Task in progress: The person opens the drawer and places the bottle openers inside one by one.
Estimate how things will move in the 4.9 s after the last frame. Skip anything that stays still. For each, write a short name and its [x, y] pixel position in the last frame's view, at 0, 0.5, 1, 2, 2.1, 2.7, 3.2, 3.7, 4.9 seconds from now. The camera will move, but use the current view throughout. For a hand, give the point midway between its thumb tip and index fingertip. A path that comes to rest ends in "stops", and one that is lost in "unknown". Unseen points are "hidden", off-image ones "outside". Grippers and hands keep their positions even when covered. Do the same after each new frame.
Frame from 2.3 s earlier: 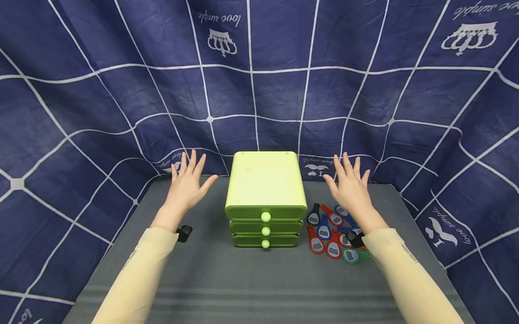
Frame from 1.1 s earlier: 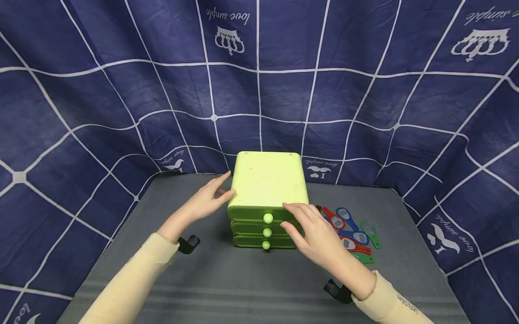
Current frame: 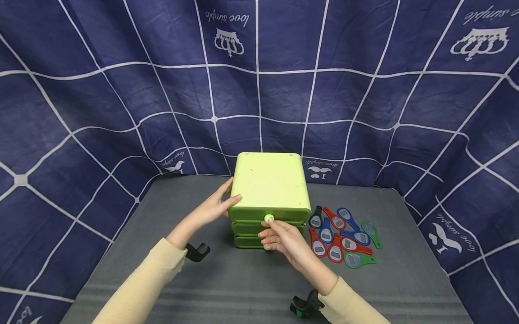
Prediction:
green drawer with round knob: [269, 216] [269, 217] [270, 225] [269, 238] stops
right hand: [261, 223] [262, 223] [262, 237] [262, 264] [262, 265] [271, 285] [331, 265] [359, 257] [363, 264]

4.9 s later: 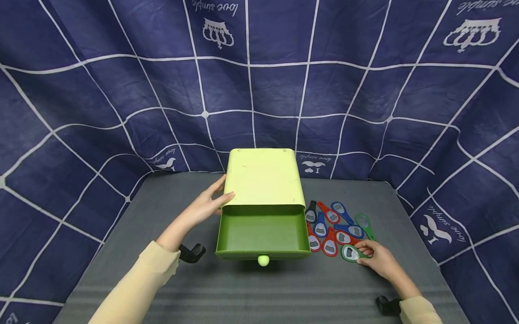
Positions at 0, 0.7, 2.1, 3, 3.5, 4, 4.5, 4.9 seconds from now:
green bottle opener: [354, 254] [350, 238] [259, 239] stops
right hand: [357, 258] [354, 242] [259, 239] [276, 227] [322, 214] [343, 235] [350, 241] [350, 244]

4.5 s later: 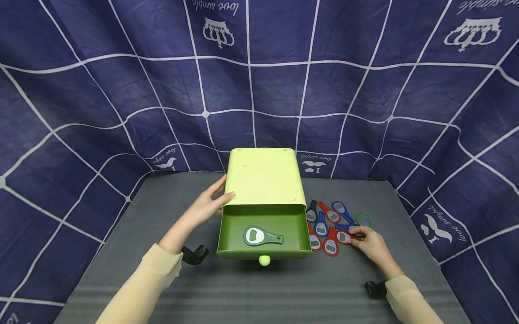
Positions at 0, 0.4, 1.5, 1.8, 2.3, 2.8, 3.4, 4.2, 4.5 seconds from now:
red bottle opener: [348, 238] [350, 238] [350, 243] [346, 229] [327, 209] [285, 217] [266, 227] stops
right hand: [350, 241] [351, 244] [355, 249] [349, 235] [330, 214] [288, 222] [267, 232] [271, 228] [295, 219]

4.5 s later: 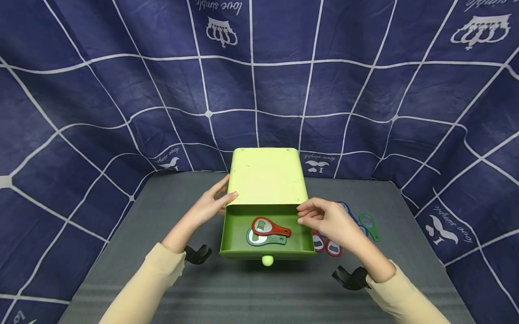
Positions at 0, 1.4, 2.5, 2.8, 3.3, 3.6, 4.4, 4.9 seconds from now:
red bottle opener: [333, 248] [333, 244] [334, 246] [338, 243] [338, 216] [325, 204] [276, 228] [273, 226]
right hand: [297, 220] [338, 246] [336, 252] [340, 247] [339, 217] [325, 204] [274, 224] [270, 224]

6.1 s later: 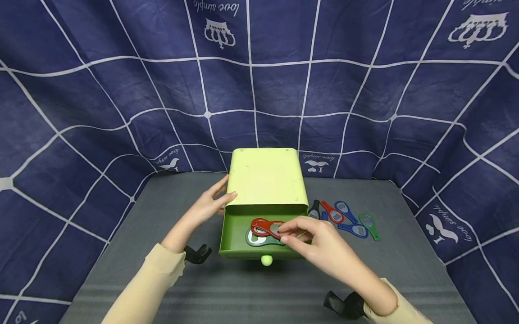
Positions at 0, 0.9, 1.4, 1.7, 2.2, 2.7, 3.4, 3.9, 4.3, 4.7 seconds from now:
green drawer with round knob: [267, 235] [267, 235] [266, 234] [266, 233] [266, 226] [266, 217] [266, 212] stops
right hand: [277, 239] [254, 295] [256, 269] [257, 266] [256, 247] [257, 227] [258, 221] [258, 221] [256, 237] [260, 236]

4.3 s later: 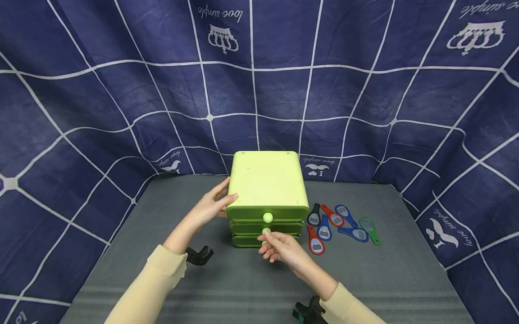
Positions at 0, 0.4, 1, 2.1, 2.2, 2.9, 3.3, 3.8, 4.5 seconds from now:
green drawer with round knob: [266, 228] [267, 228] [267, 228] [267, 242] [266, 244] [266, 249] stops
right hand: [257, 239] [260, 239] [260, 236] [260, 260] [259, 263] [259, 275] [259, 277] [277, 296] [313, 246]

